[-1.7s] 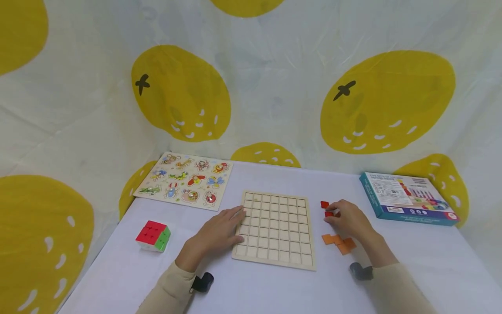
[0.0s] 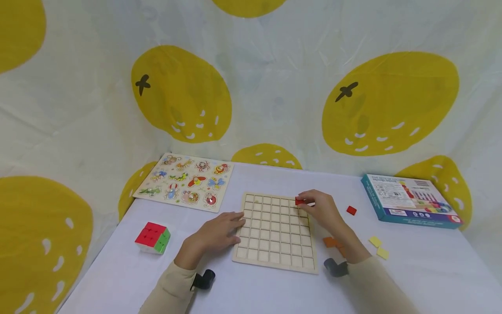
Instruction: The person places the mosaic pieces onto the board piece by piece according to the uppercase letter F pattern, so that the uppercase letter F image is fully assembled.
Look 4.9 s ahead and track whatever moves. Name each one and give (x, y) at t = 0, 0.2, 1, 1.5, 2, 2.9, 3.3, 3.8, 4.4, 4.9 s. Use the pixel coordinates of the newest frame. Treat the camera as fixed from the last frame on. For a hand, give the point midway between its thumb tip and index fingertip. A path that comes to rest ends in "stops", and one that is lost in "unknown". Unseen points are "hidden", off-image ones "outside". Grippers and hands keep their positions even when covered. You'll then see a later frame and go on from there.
red square mosaic tile: (300, 201) (288, 201) (267, 208) stops
right hand: (304, 204) (292, 203) (272, 209) (271, 210) (272, 212) (306, 197) (325, 201) (328, 207) stops

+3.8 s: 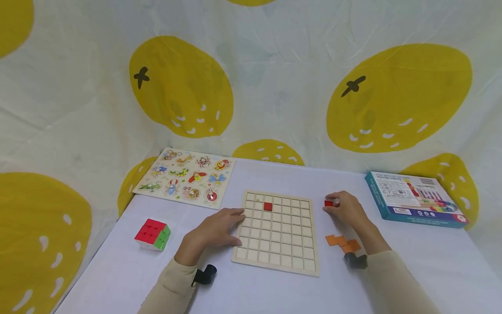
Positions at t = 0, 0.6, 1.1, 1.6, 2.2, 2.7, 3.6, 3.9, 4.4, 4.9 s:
red square mosaic tile: (329, 204) (328, 204) (327, 204) (322, 206) (293, 200) (280, 207) stops
right hand: (330, 205) (333, 208) (331, 208) (327, 208) (298, 201) (286, 208) (282, 210) (282, 209) (282, 209) (292, 202)

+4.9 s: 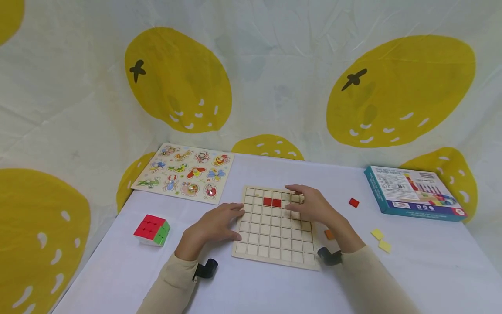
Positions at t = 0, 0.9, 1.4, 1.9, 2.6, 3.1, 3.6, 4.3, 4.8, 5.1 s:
red square mosaic tile: (354, 202) (354, 202) (354, 202) (350, 197) (327, 195) (294, 204) (286, 204) stops
right hand: (291, 197) (351, 200) (358, 207) (354, 200) (330, 196) (299, 205) (291, 204) stops

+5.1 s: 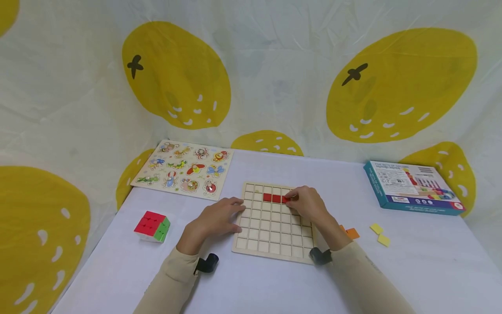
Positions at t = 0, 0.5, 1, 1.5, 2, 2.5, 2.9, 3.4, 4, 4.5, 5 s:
orange square mosaic tile: (330, 229) (330, 229) (330, 229) (331, 228) (331, 228) (328, 215) (320, 218) (287, 217) (268, 207) stops
right hand: (291, 202) (317, 201) (337, 226) (336, 232) (334, 231) (331, 218) (324, 218) (291, 219) (273, 209) stops

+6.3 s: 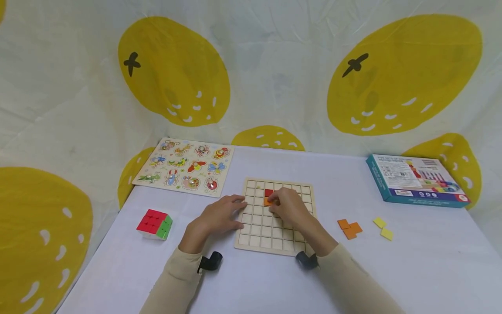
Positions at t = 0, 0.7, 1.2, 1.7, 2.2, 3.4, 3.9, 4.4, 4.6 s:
orange square mosaic tile: (343, 223) (343, 223) (343, 223) (341, 222) (340, 221) (319, 208) (289, 211) (272, 209) (269, 210)
right hand: (273, 207) (319, 205) (348, 219) (346, 225) (344, 224) (324, 209) (293, 211) (277, 212) (273, 213)

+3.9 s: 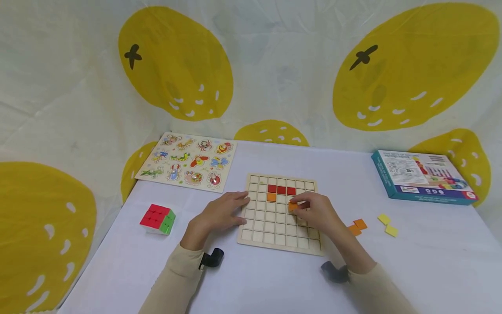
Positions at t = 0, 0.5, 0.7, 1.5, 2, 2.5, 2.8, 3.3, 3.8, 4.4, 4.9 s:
orange square mosaic tile: (293, 208) (275, 206) (272, 207) stops
right hand: (297, 208) (280, 209) (277, 209) (276, 209) (276, 209) (281, 209) (301, 206) (342, 208) (363, 221) (360, 230) (358, 231)

